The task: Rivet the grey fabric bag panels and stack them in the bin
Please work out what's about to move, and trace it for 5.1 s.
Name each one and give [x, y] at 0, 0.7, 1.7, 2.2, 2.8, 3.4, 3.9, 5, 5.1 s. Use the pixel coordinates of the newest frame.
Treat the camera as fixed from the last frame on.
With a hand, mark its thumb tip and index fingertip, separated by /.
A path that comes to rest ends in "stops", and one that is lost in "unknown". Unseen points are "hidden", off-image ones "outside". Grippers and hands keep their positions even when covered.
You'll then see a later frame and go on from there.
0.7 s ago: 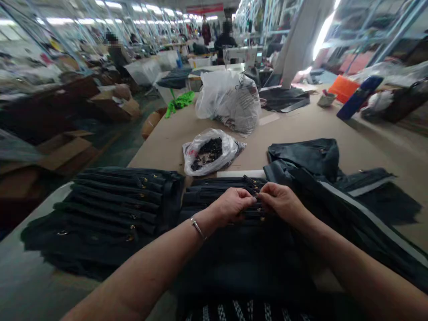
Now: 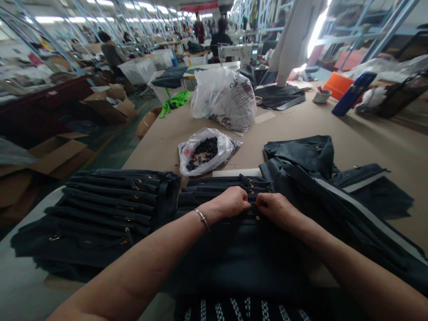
hammer with black handle: hidden hidden hidden hidden hidden hidden [314, 212] [294, 209] [288, 209]
grey fabric bag panel: [354, 218] [354, 218] [354, 218] [354, 218] [354, 218] [361, 208] [344, 199] stops
small dark zipper pull tab: hidden [244, 202] [258, 211] hidden hidden hidden hidden hidden hidden
left hand: [248, 206]/[244, 209] [253, 186]/[252, 191] [255, 210]/[250, 215] [240, 195]/[233, 200] [219, 152]/[220, 149] [222, 192]/[221, 185] [245, 210]/[244, 193] [258, 197]/[250, 176] [258, 199]/[251, 179]
right hand: [261, 207]/[259, 209] [243, 205]/[244, 205] [265, 216]/[262, 219] [262, 217]/[263, 221] [265, 212]/[262, 214] [312, 206]/[306, 191] [343, 181]/[326, 173] [299, 223]/[290, 213] [289, 221]/[283, 213]

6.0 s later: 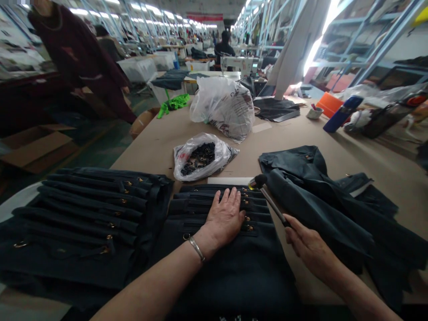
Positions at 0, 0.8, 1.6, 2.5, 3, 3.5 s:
hammer with black handle: [281, 216] [281, 215] [288, 230] [269, 231] [287, 242] [287, 248]
right hand: [286, 228]/[280, 217] [286, 229]/[279, 219] [295, 247]/[288, 235] [277, 247]/[268, 233] [297, 264]/[290, 249] [298, 269]/[289, 255]

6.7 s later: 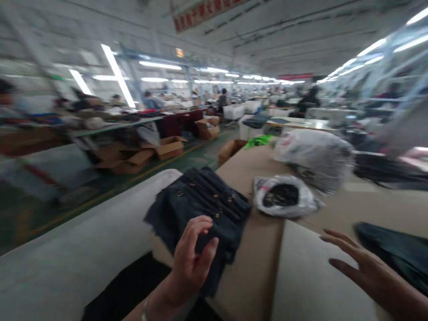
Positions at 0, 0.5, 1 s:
grey fabric bag panel: [398, 254] outside outside
left hand: [213, 240]/[213, 226] [285, 283]/[294, 263] [296, 288]/[299, 266]
right hand: [334, 260]/[323, 240] outside outside

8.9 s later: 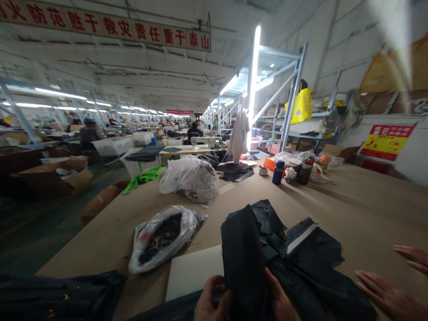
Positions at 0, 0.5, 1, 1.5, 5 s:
grey fabric bag panel: [244, 261] [243, 266] [273, 281] outside outside
left hand: [230, 280]/[225, 279] [233, 287]/[233, 275] outside outside [240, 278]/[252, 265]
right hand: [258, 282]/[256, 268] [265, 293]/[261, 278] outside/[274, 317] outside unknown

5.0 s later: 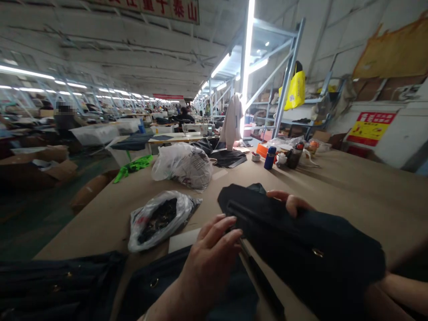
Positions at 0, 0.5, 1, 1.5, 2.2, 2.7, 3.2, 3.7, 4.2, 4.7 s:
grey fabric bag panel: hidden [279, 306] [228, 312] [193, 309] [220, 269] stops
grey fabric bag panel: hidden [283, 236] [283, 236] [283, 236] [283, 236] [286, 238] [289, 240] [295, 249] [292, 261] [243, 289]
left hand: [232, 245]/[242, 234] [237, 272]/[236, 278] [197, 314]/outside [189, 256]/[183, 260] [213, 274]/[215, 259] [212, 274]/[214, 257] [212, 273]/[214, 257] [213, 274]/[215, 258] [213, 274]/[214, 258] [226, 307]/[235, 290]

